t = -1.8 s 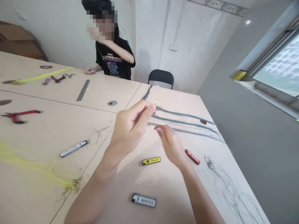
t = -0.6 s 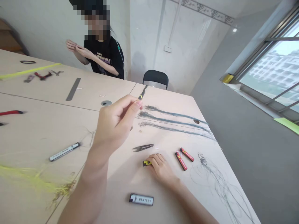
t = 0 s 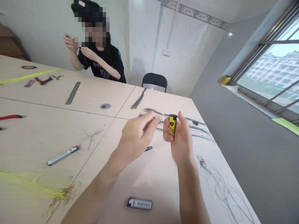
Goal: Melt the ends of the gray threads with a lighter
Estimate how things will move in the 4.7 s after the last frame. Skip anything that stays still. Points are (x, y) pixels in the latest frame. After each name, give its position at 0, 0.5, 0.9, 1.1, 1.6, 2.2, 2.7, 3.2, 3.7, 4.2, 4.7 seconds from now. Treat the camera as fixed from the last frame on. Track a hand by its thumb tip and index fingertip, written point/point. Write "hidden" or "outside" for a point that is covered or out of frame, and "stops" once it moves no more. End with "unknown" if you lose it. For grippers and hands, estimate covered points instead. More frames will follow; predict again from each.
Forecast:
yellow lighter: (172, 126) (172, 122) (172, 122) (173, 122) (172, 121) (161, 155) (164, 159) (164, 159) (164, 159) (164, 159) hidden
white Bentley lighter: (140, 203) (140, 203) (140, 203) (140, 203) (140, 203) (140, 203) (140, 203) (158, 163) (163, 119) stops
gray thread with gold clasps: (160, 115) (164, 118) (164, 119) (164, 119) (164, 119) (157, 112) (155, 111) (152, 109) (155, 112) (157, 112) (158, 113)
left hand: (158, 118)/(157, 127) (161, 121)/(161, 129) (161, 121)/(161, 129) (161, 121)/(161, 129) (161, 121)/(160, 129) (154, 115)/(153, 124) (152, 113)/(153, 122) (149, 112)/(149, 121) (151, 115)/(152, 122) (155, 116)/(155, 124) (156, 117)/(157, 126)
right hand: (177, 110)/(167, 127) (171, 114)/(169, 129) (171, 116)/(169, 129) (172, 115)/(169, 129) (170, 115)/(167, 130) (159, 155)/(160, 157) (140, 207)/(137, 196) (163, 157)/(157, 163) (171, 106)/(160, 120) (168, 108)/(164, 120) (164, 113)/(163, 123)

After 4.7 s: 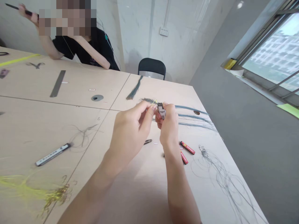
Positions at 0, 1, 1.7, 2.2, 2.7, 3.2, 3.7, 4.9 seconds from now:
white Bentley lighter: (162, 112) (163, 112) (163, 111) (159, 112) (159, 111) (159, 112) (159, 111) (175, 108)
right hand: (162, 103)/(163, 116) (166, 99)/(160, 115) (168, 95)/(158, 110) (160, 101)/(159, 114) (162, 101)/(160, 115) (161, 99)/(156, 114) (162, 96)/(158, 117) (158, 100)/(159, 111)

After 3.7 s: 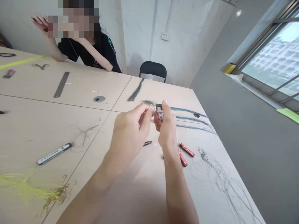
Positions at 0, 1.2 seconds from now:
white Bentley lighter: (160, 113) (175, 110)
gray thread with gold clasps: (153, 105) (157, 110)
right hand: (163, 98)/(158, 119) (159, 103)/(160, 113)

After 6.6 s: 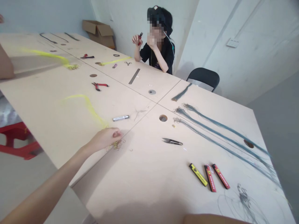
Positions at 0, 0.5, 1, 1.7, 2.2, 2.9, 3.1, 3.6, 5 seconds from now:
white Bentley lighter: hidden (235, 120) (193, 120) (222, 126) (228, 125) (229, 124) (236, 125) (239, 121) (214, 121)
gray thread with gold clasps: hidden hidden (173, 115) (199, 118) (200, 116) (203, 115) (205, 116) (206, 112) (210, 111)
left hand: (122, 130)/(117, 141) (121, 124)/(119, 131) (172, 111)/(167, 120) (195, 116)/(193, 120) (198, 113)/(193, 116) (203, 113)/(200, 117) (203, 115)/(196, 119) (204, 111)/(203, 120) (203, 112)/(204, 120)

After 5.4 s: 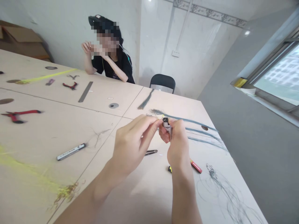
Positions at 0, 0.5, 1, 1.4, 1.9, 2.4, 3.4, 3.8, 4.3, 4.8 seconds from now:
white Bentley lighter: (167, 127) (168, 127) (168, 126) (168, 126) (171, 125) (165, 123) (167, 125) (167, 125) (167, 124) (178, 121)
gray thread with gold clasps: (162, 119) (162, 118) (162, 118) (162, 118) (158, 114) (158, 115) (163, 118) stops
right hand: (168, 118)/(168, 132) (168, 119)/(169, 133) (169, 119)/(168, 133) (168, 119)/(170, 133) (174, 112)/(170, 123) (171, 106)/(160, 125) (169, 114)/(166, 129) (169, 112)/(165, 130) (169, 111)/(163, 129) (166, 112)/(163, 119)

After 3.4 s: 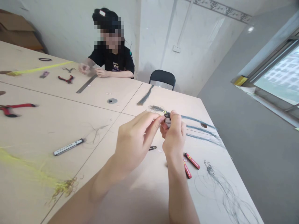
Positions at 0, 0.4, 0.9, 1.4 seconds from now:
white Bentley lighter: (168, 121) (167, 121) (168, 121) (180, 118)
right hand: (170, 110)/(167, 126) (170, 108)/(166, 127) (170, 107)/(163, 126) (167, 108)/(164, 115)

